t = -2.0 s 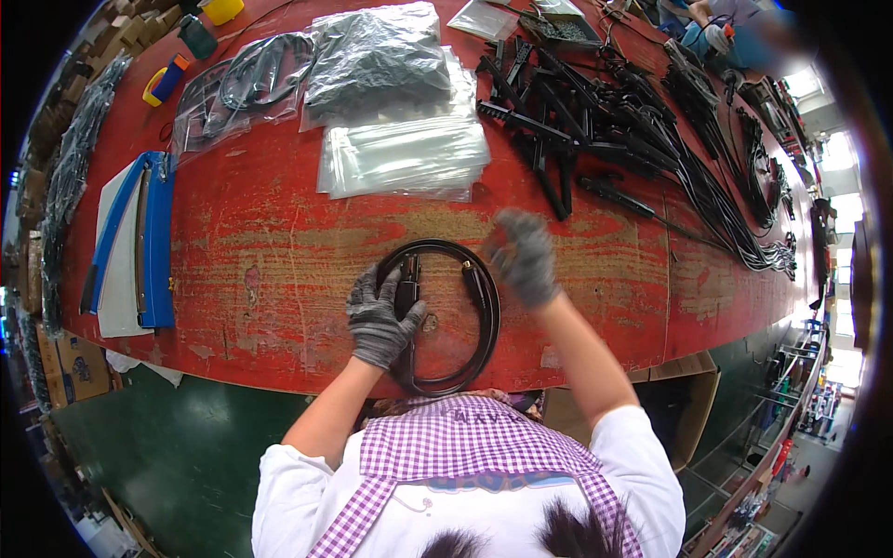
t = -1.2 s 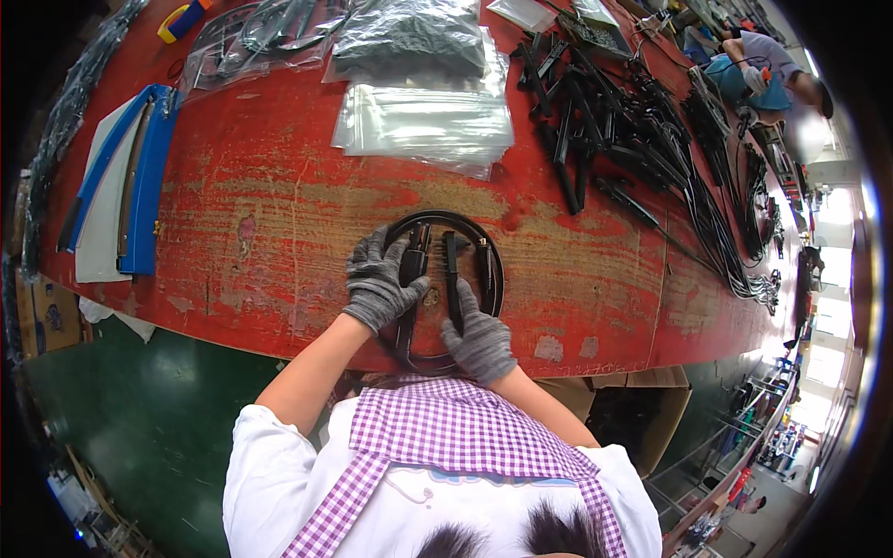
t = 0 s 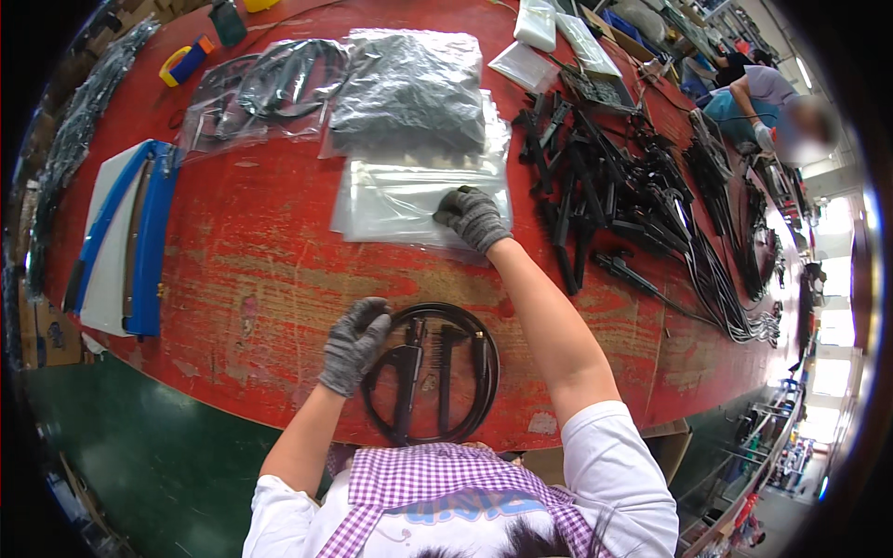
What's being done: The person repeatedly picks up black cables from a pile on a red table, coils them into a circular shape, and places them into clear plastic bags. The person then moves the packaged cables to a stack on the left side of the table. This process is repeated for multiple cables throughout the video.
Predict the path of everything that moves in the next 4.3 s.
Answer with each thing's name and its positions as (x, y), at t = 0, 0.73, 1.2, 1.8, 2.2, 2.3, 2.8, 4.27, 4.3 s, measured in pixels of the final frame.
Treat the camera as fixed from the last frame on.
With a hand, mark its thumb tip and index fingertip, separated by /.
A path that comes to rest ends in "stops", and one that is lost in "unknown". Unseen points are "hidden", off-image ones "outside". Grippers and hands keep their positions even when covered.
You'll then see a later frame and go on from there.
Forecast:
black cable with clamp handle: (430, 374) (430, 374) (430, 374) (430, 374) (430, 374) (430, 374) (395, 367) (256, 87) (256, 87)
black wire brush hammer: (445, 377) (445, 377) (445, 377) (445, 377) (445, 377) (445, 377) (424, 396) hidden hidden
clear plastic bag: (423, 204) (422, 196) (421, 188) (424, 195) (445, 254) (448, 288) (371, 316) (256, 91) (256, 91)
left hand: (385, 319)/(384, 306) (390, 242)/(391, 249) (416, 263)/(414, 251) (369, 255)/(375, 246) (378, 292)/(383, 277) (380, 330)/(386, 317) (386, 385)/(391, 377) (417, 349)/(411, 312) (453, 357)/(452, 315)
right hand: (438, 216)/(444, 207) (445, 223)/(454, 221) (423, 219)/(436, 216) (465, 262)/(464, 248) (501, 331)/(496, 306) (496, 380)/(486, 360) (455, 429)/(439, 417) (438, 378)/(430, 363) (445, 380)/(437, 366)

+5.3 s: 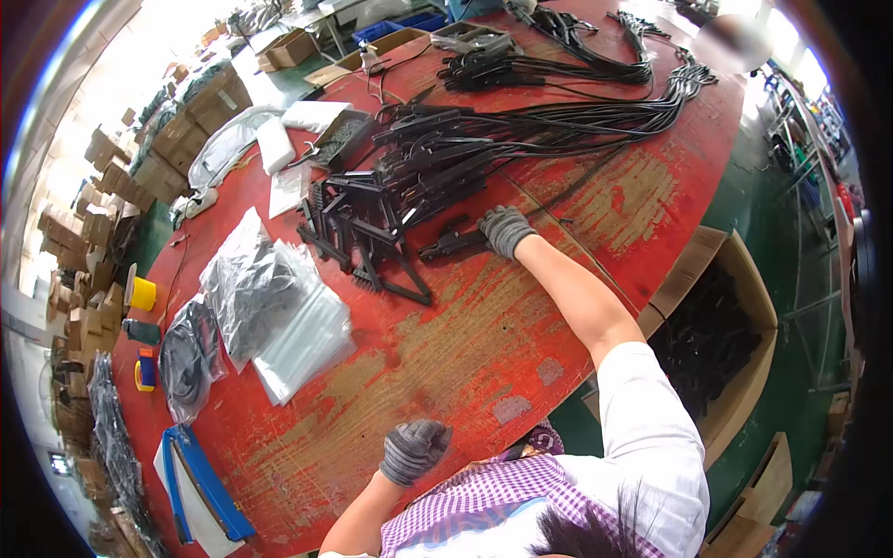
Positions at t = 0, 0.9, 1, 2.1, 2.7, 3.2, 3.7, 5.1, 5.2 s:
black cable with clamp handle: (530, 215) (464, 360) (436, 351) (324, 468) (370, 415) (385, 434) (400, 430) (394, 445) (394, 445)
left hand: (446, 433)/(438, 434) (357, 445)/(367, 452) (267, 451)/(276, 464) (284, 431)/(281, 430) (417, 460)/(407, 449) (401, 451)/(375, 436) (411, 429)/(373, 400) (356, 398)/(355, 395) (355, 398)/(354, 396)
right hand: (491, 232)/(486, 224) (394, 463)/(384, 449) (462, 342)/(469, 330) (392, 450)/(396, 438) (409, 320)/(370, 357) (426, 402)/(421, 366) (419, 392)/(415, 362) (346, 361)/(348, 352) (322, 342)/(322, 335)

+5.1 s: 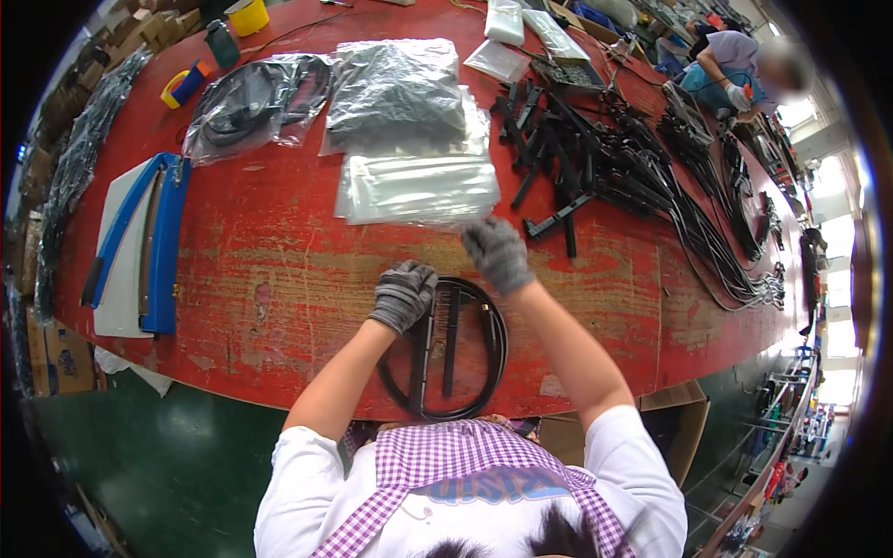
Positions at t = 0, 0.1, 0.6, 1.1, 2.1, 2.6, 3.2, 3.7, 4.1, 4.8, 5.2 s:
black cable with clamp handle: (442, 349) (442, 348) (440, 347) (440, 348) (440, 348) (440, 348) (440, 348) (440, 348) (440, 348) (407, 355) (409, 361)
black wire brush hammer: (451, 342) (451, 342) (451, 342) (451, 342) (451, 342) (451, 342) (451, 342) (451, 342) (451, 342) (414, 356) hidden
clear plastic bag: (420, 190) (420, 190) (413, 190) (415, 198) (426, 202) (427, 203) (426, 205) (425, 203) (442, 238) (411, 344) (410, 335)
left hand: (434, 276)/(427, 272) (432, 275)/(426, 272) (429, 278)/(426, 279) (412, 216)/(417, 221) (400, 225)/(398, 216) (399, 229)/(398, 224) (389, 244)/(398, 234) (396, 245)/(399, 233) (387, 260)/(387, 250) (378, 429)/(377, 406) (234, 360)/(247, 350)
right hand: (465, 239)/(470, 232) (445, 202)/(448, 196) (428, 203)/(434, 194) (425, 191)/(439, 191) (443, 189)/(457, 191) (447, 246)/(439, 234) (434, 253)/(427, 240) (472, 235)/(470, 221) (508, 287)/(503, 275) (490, 417)/(466, 405) (570, 338)/(534, 317)

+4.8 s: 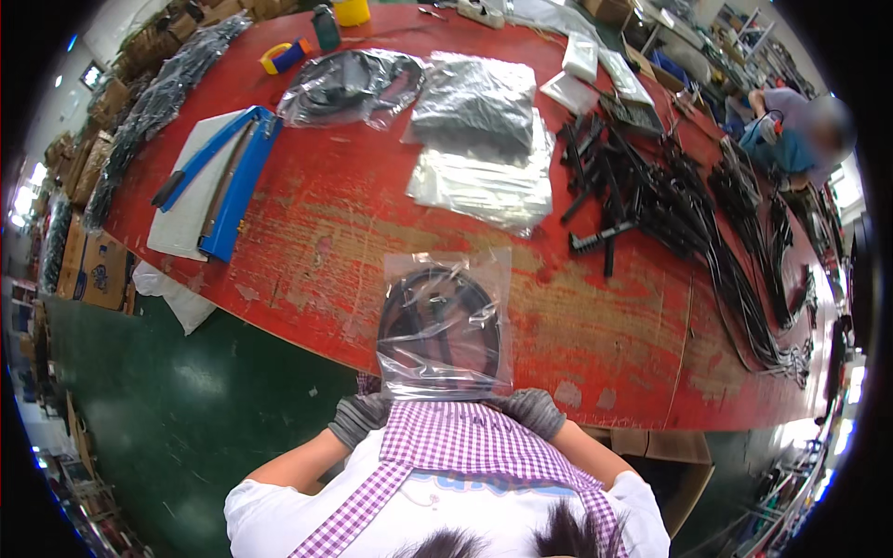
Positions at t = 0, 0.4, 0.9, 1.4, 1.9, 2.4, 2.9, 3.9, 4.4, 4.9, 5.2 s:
black cable with clamp handle: (440, 329) (443, 317) (380, 71) stops
clear plastic bag: (445, 325) (451, 300) (370, 77) stops
black cable with clamp handle: hidden hidden hidden hidden (703, 256) (671, 329) (610, 337) (447, 256) (517, 241) (511, 293) (473, 309)
left hand: (394, 391)/(399, 369) (297, 259)/(311, 255) (304, 121)/(306, 114) (484, 342)/(494, 337) (488, 347)/(495, 343) (514, 304)/(518, 297) (516, 318)/(518, 329) (367, 134)/(370, 178) (514, 218)/(516, 216) (509, 362)/(497, 343) (465, 386)/(454, 372)
right hand: (502, 408)/(482, 391) (586, 303)/(557, 274) (457, 142)/(452, 136) (549, 336)/(549, 329) (678, 230)/(680, 218) (588, 334)/(586, 330) (515, 341)/(523, 321) (643, 313)/(649, 312) (512, 263)/(543, 245) (602, 265)/(544, 255) (519, 300)/(539, 282)

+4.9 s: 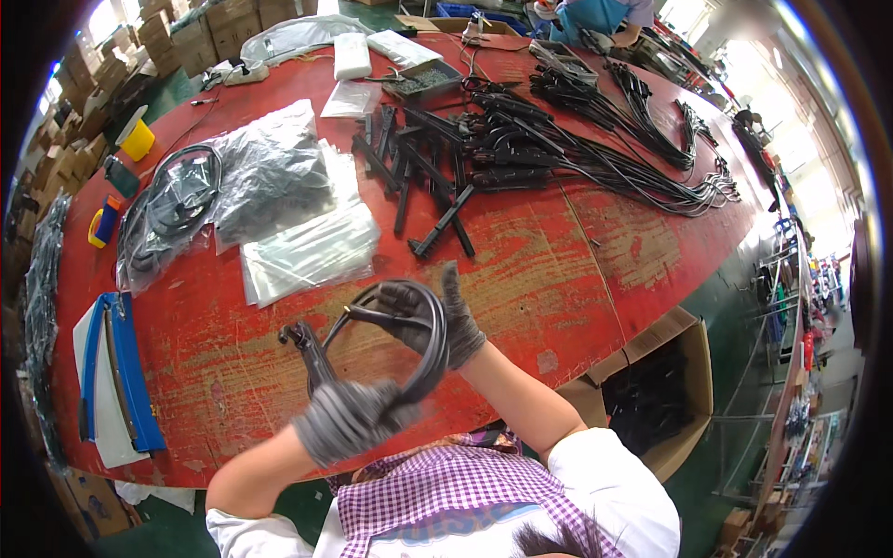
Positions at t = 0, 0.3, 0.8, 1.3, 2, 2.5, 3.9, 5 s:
black cable with clamp handle: (377, 349) (371, 367) (374, 376) (385, 379) (372, 377) (358, 370) (351, 371) (370, 390)
left hand: (411, 414)/(392, 402) (408, 437)/(392, 430) (310, 343)/(269, 321) (380, 357)/(343, 325) (372, 354)/(347, 322) (354, 340)/(329, 313) (343, 357)/(303, 326) (348, 385)/(312, 352)
right hand: (455, 260)/(393, 287) (406, 334)/(416, 303) (396, 345)/(389, 320) (386, 345)/(373, 323) (396, 332)/(386, 315) (385, 362)/(372, 339) (383, 280)/(378, 282) (471, 218)/(460, 211)

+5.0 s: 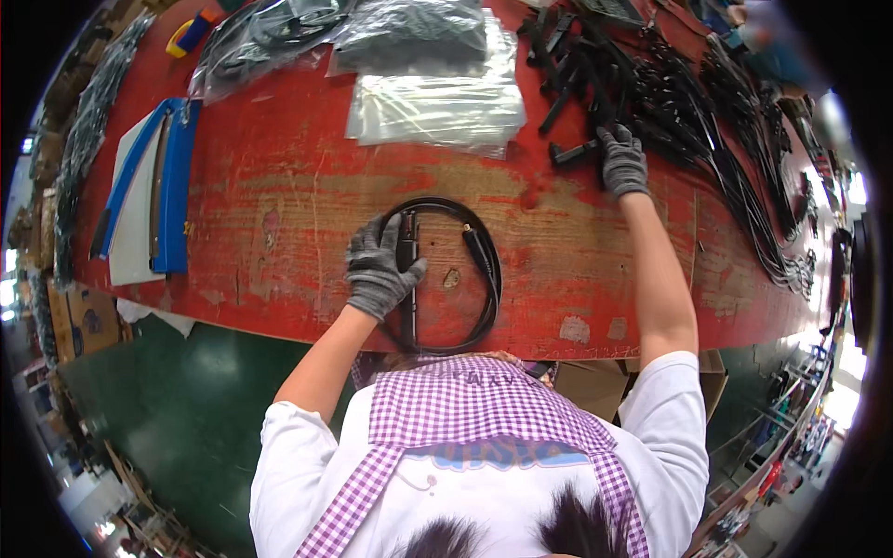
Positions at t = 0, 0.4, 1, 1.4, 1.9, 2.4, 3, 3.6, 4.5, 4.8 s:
black cable with clamp handle: (437, 276) (431, 278) (438, 282) (435, 279) (435, 279) (435, 279) (435, 279) (413, 295) (285, 19) (285, 19)
black wire brush hammer: (583, 151) (503, 258) (436, 291) (436, 291) (436, 291) (436, 291) (436, 291) (397, 324) hidden hidden
clear plastic bag: (435, 112) (435, 112) (434, 107) (432, 118) (429, 126) (429, 131) (458, 183) (411, 272) (271, 29) (271, 29)
left hand: (418, 264)/(393, 215) (414, 264)/(386, 216) (415, 246)/(397, 206) (384, 135)/(382, 138) (380, 163)/(371, 171) (381, 161)/(377, 146) (381, 213)/(389, 192) (347, 380)/(356, 368) (240, 204)/(245, 199) (413, 264)/(419, 257)
right hand: (605, 151)/(598, 138) (510, 280)/(513, 254) (452, 136)/(459, 131) (394, 149)/(391, 142) (437, 164)/(452, 155) (440, 149)/(431, 142) (510, 244)/(498, 217) (516, 351)/(491, 341) (365, 198)/(356, 186) (484, 257)/(478, 248)

